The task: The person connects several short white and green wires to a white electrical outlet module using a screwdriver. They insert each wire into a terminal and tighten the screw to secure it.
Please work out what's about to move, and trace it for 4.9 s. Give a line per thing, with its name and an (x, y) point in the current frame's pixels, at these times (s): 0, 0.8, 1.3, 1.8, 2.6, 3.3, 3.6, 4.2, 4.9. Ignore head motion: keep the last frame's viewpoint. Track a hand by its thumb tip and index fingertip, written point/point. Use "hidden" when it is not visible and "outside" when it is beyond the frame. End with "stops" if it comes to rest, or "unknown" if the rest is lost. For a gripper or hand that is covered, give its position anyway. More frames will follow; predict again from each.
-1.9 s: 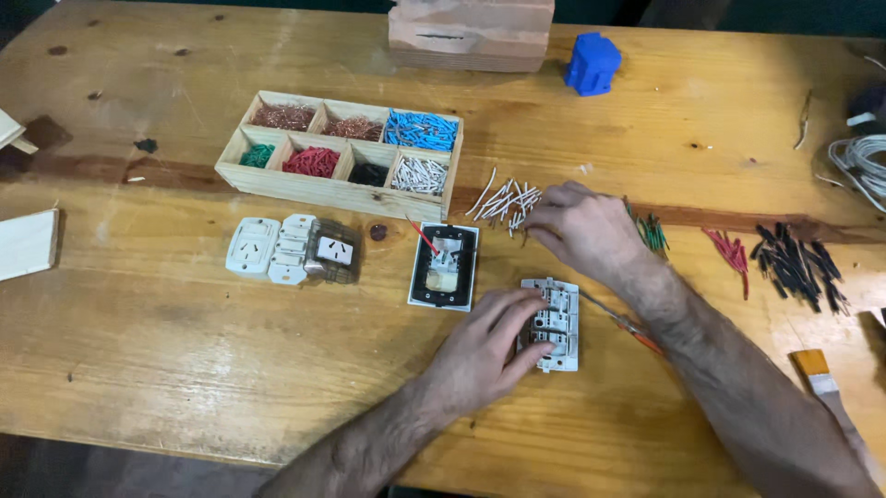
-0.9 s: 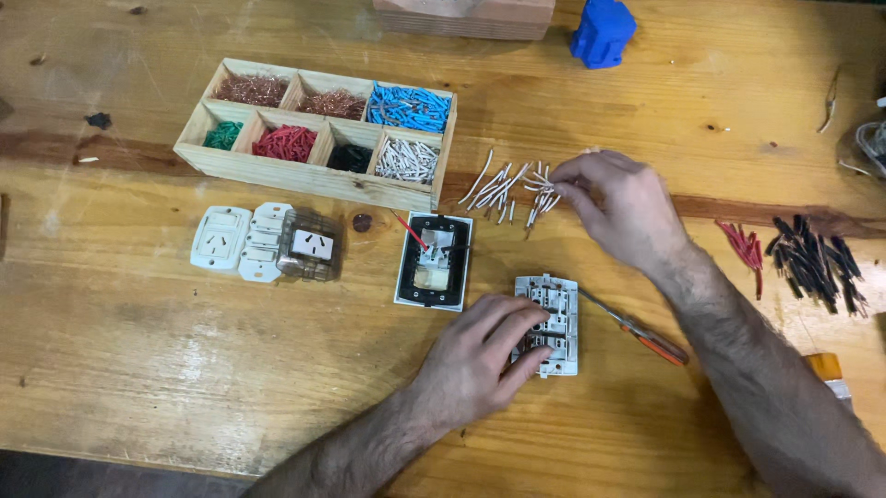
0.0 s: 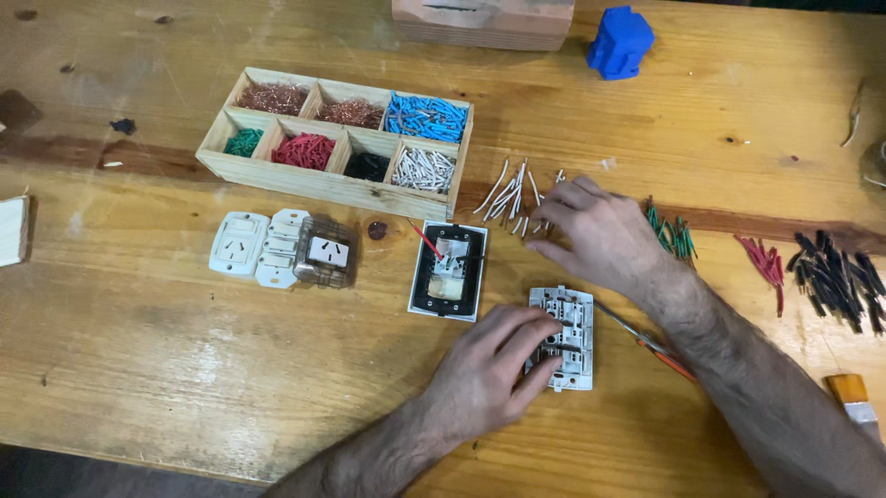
short white wire: hidden (523, 253) (527, 266) (528, 296) (529, 303) (510, 307) (511, 316) (505, 290) (505, 309)
left hand: (560, 357)/(559, 327) (559, 351)/(555, 323) (532, 335)/(531, 328) (519, 314)/(524, 310) (522, 319)/(525, 316) (511, 313)/(509, 316) (514, 321)/(514, 328) (500, 308)/(506, 308) (493, 305)/(500, 309)
right hand: (527, 243)/(537, 218) (545, 244)/(534, 240) (537, 265)/(531, 251) (548, 271)/(536, 271) (549, 285)/(536, 280) (518, 294)/(522, 290) (522, 307)/(520, 305) (546, 276)/(531, 276) (527, 325)/(517, 321)

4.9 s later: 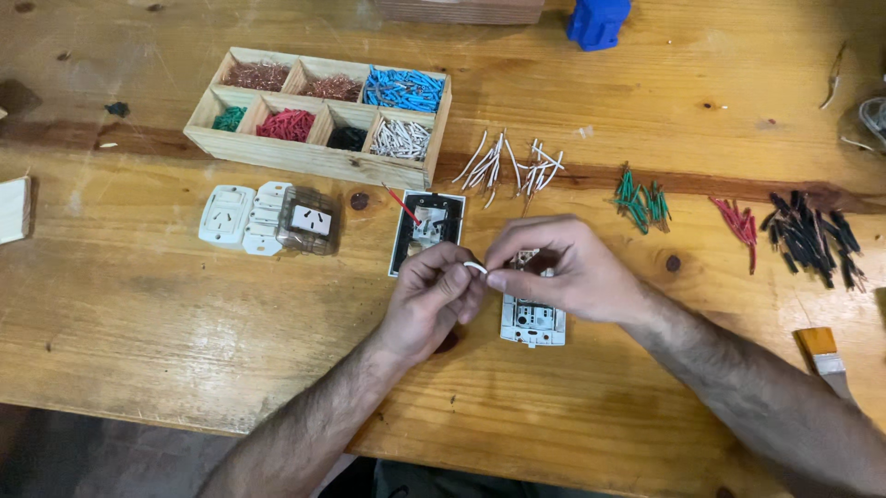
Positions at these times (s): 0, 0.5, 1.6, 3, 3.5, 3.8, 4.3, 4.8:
short white wire: (475, 266) (478, 259) (545, 312) (548, 312) (548, 310) (556, 304) (564, 305) (565, 302)
left hand: (465, 264)/(473, 268) (469, 256)/(478, 257) (531, 310)/(536, 304) (534, 327)/(543, 298) (534, 322)/(542, 292) (529, 320)/(533, 270) (537, 340)/(526, 250) (535, 333)/(534, 252)
right hand: (494, 278)/(483, 273) (492, 274)/(484, 269) (543, 337)/(534, 305) (545, 322)/(543, 305) (545, 320)/(543, 299) (550, 318)/(555, 297) (565, 320)/(565, 296) (561, 312)/(561, 293)

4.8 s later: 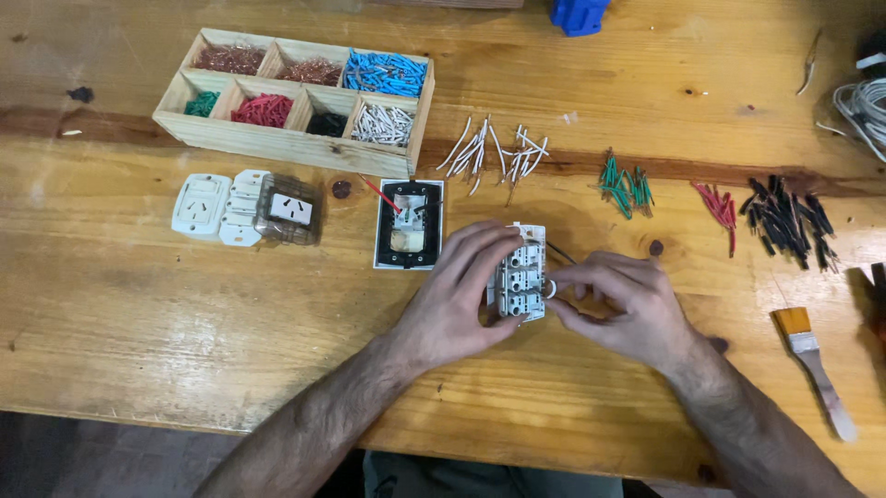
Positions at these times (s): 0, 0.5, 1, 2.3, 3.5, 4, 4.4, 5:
orange-handled screwdriver: (562, 255) (562, 255) (562, 255) (562, 255) (602, 280) (621, 273) (615, 285) (605, 288)
left hand: (522, 319)/(521, 239) (522, 318)/(529, 242) (525, 315)/(529, 244) (539, 328)/(543, 261) (526, 321)/(536, 274) (518, 319)/(531, 276) (521, 321)/(519, 242) (516, 316)/(524, 247)
right hand: (548, 298)/(548, 279) (542, 298)/(541, 280) (544, 297)/(546, 287) (542, 303)/(545, 300) (583, 296)/(602, 262) (625, 280)/(616, 269) (611, 301)/(614, 279) (598, 303)/(605, 285)

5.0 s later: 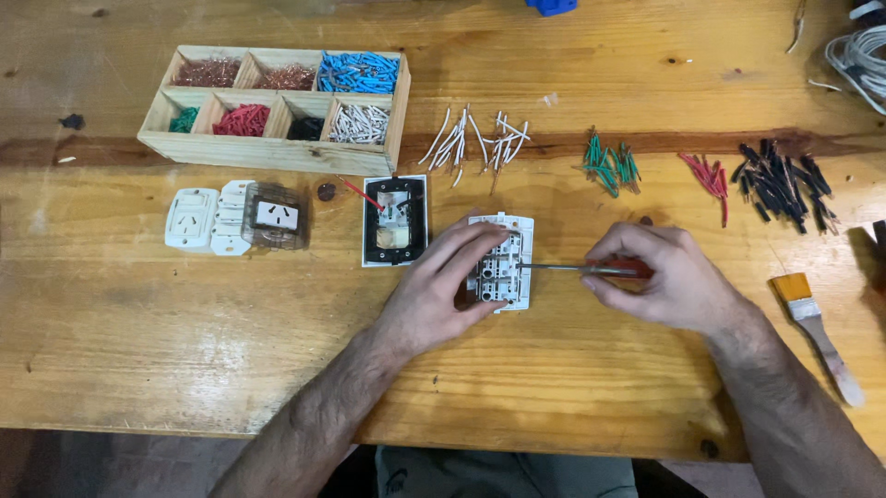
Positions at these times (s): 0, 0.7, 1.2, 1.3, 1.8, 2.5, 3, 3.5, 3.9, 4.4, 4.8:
white electrical outlet module: (501, 264) (504, 268) (504, 271) (505, 272) (504, 270) (504, 271) (508, 273) (516, 284) (523, 289) (522, 287) (519, 281)
orange-handled screwdriver: (588, 268) (589, 272) (590, 280) (593, 281) (592, 276) (602, 259) (601, 265) (603, 269) (606, 268) (601, 243) (588, 241)
left hand: (505, 303)/(504, 234) (505, 307)/(506, 240) (508, 313)/(507, 248) (507, 313)/(511, 246) (503, 310)/(512, 249) (500, 311)/(513, 246) (503, 314)/(517, 250) (511, 319)/(519, 258) (526, 326)/(531, 254) (526, 321)/(523, 241) (524, 324)/(517, 234)
right hand: (587, 284)/(592, 266) (581, 293)/(594, 269) (578, 293)/(585, 279) (575, 294)/(600, 276) (579, 288)/(588, 277) (592, 271)/(598, 251) (586, 277)/(596, 253) (588, 285)/(602, 265) (591, 289)/(602, 260) (599, 262)/(596, 238) (589, 262)/(583, 235)

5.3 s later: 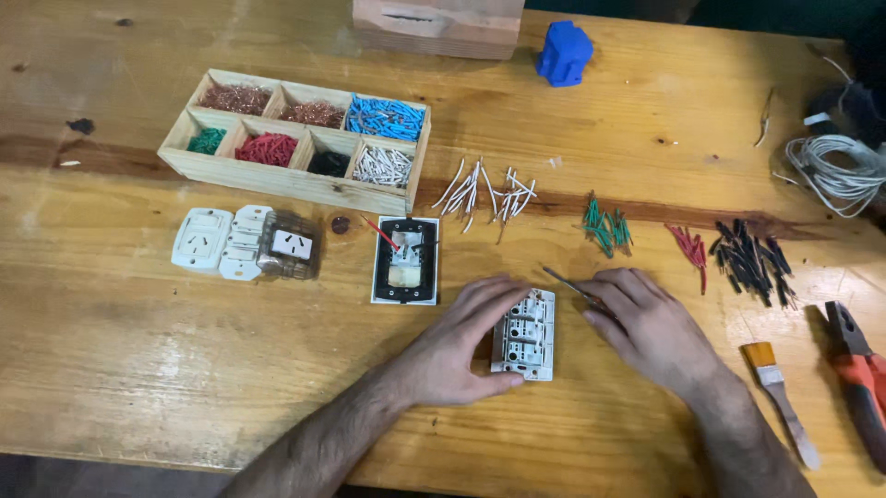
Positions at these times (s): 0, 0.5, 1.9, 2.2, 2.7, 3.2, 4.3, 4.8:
short white wire: hidden hidden hidden hidden hidden (514, 214) (508, 263) (527, 332)
left hand: (519, 381)/(528, 290) (517, 377)/(521, 284) (526, 370)/(524, 286) (525, 370)/(524, 287) (523, 370)/(522, 288) (525, 369)/(525, 288) (502, 319)/(495, 280) (523, 351)/(518, 346)
right hand: (587, 315)/(579, 286) (582, 315)/(570, 290) (575, 321)/(572, 289) (576, 266)/(577, 239) (518, 204)/(509, 187) (522, 203)/(528, 197) (519, 267)/(519, 235) (532, 328)/(537, 317)

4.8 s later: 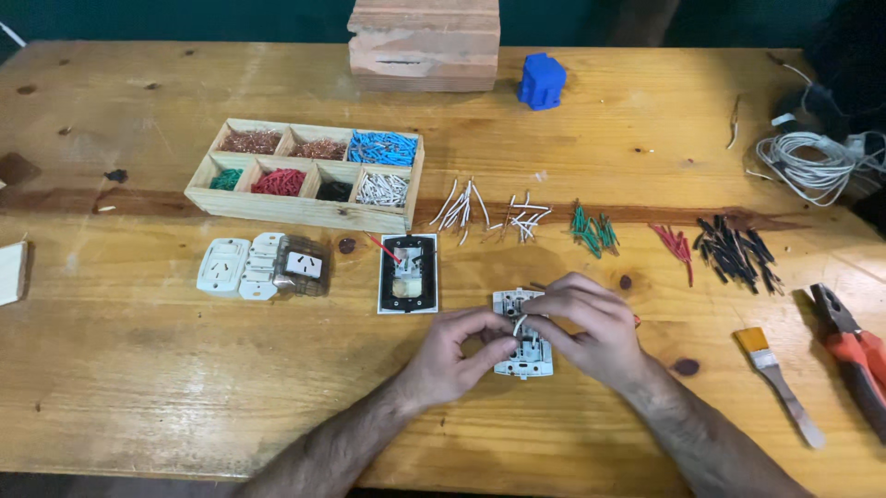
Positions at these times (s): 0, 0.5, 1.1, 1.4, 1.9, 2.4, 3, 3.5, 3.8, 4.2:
short white wire: (519, 324) (516, 353) (514, 340) (512, 354) (513, 342) (513, 350) (499, 327) (505, 336) (509, 339) (510, 330)
left hand: (517, 342)/(513, 340) (516, 375)/(503, 382) (510, 351)/(510, 364) (510, 367)/(512, 387) (507, 359)/(514, 369) (513, 367)/(513, 378) (500, 337)/(507, 347) (513, 343)/(510, 332) (516, 353)/(513, 330) (505, 337)/(499, 324)
right hand: (523, 319)/(526, 308) (529, 343)/(525, 337) (519, 325)/(518, 327) (523, 338)/(516, 341) (531, 333)/(523, 333) (523, 341)/(517, 342) (530, 317)/(538, 289) (512, 338)/(518, 328) (516, 334)/(519, 335) (523, 323)/(527, 321)

